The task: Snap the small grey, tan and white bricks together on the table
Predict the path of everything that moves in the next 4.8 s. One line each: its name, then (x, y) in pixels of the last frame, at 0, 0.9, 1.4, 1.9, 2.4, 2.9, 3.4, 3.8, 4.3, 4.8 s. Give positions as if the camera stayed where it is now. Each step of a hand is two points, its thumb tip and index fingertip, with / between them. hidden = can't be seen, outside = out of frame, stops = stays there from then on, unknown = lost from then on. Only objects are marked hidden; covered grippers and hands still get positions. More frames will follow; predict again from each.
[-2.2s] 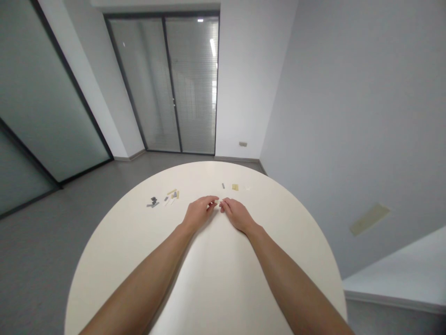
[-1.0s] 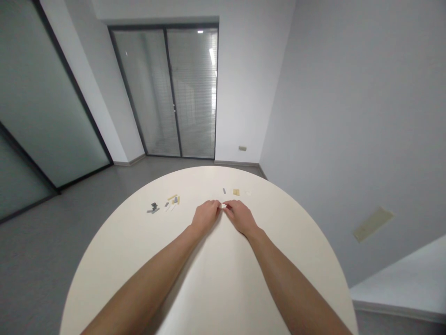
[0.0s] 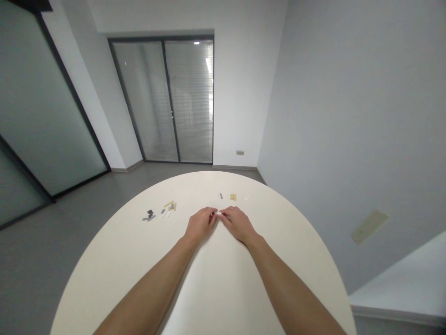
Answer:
right hand: (220, 215)/(219, 215) (220, 215)/(220, 216) (220, 214)/(219, 216) (222, 217)/(221, 217) (222, 216)/(219, 211) (223, 216)/(219, 209) (222, 214)/(219, 218) (223, 214)/(223, 224) (222, 216)/(220, 212) (223, 215)/(221, 210)

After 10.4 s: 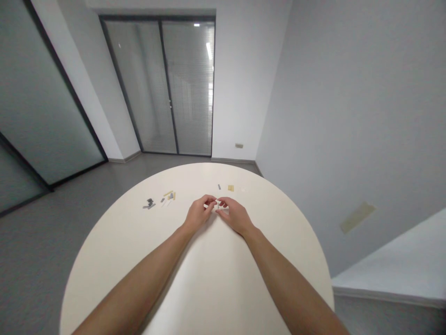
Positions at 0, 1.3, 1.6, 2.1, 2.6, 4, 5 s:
small white brick: (217, 203) (218, 203) (217, 203) (218, 202) (217, 202) (218, 204) (231, 202)
right hand: (219, 211)/(218, 202) (219, 210)/(218, 202) (220, 209)/(217, 201) (219, 209)/(217, 200) (219, 209)/(216, 203) (218, 210)/(216, 201) (233, 203)/(234, 200)

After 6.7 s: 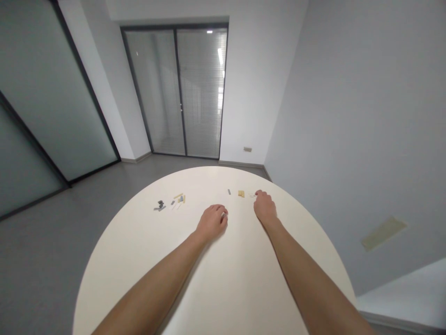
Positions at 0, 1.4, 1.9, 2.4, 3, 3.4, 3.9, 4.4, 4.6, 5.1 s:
small grey brick: hidden hidden (208, 208) (200, 202) (224, 213) (226, 216) (226, 213) stops
left hand: (225, 217)/(228, 215) (213, 213)/(208, 199) (207, 209)/(206, 199) (197, 203)/(198, 203) (218, 216)/(226, 214) (221, 218)/(226, 219) (220, 215)/(222, 215) (220, 213)/(222, 213) stops
right hand: (260, 199)/(257, 195) (239, 212)/(235, 209) (240, 212)/(236, 209) (240, 212)/(235, 209) (235, 214)/(232, 212) (229, 217)/(229, 217) (229, 214)/(228, 214) stops

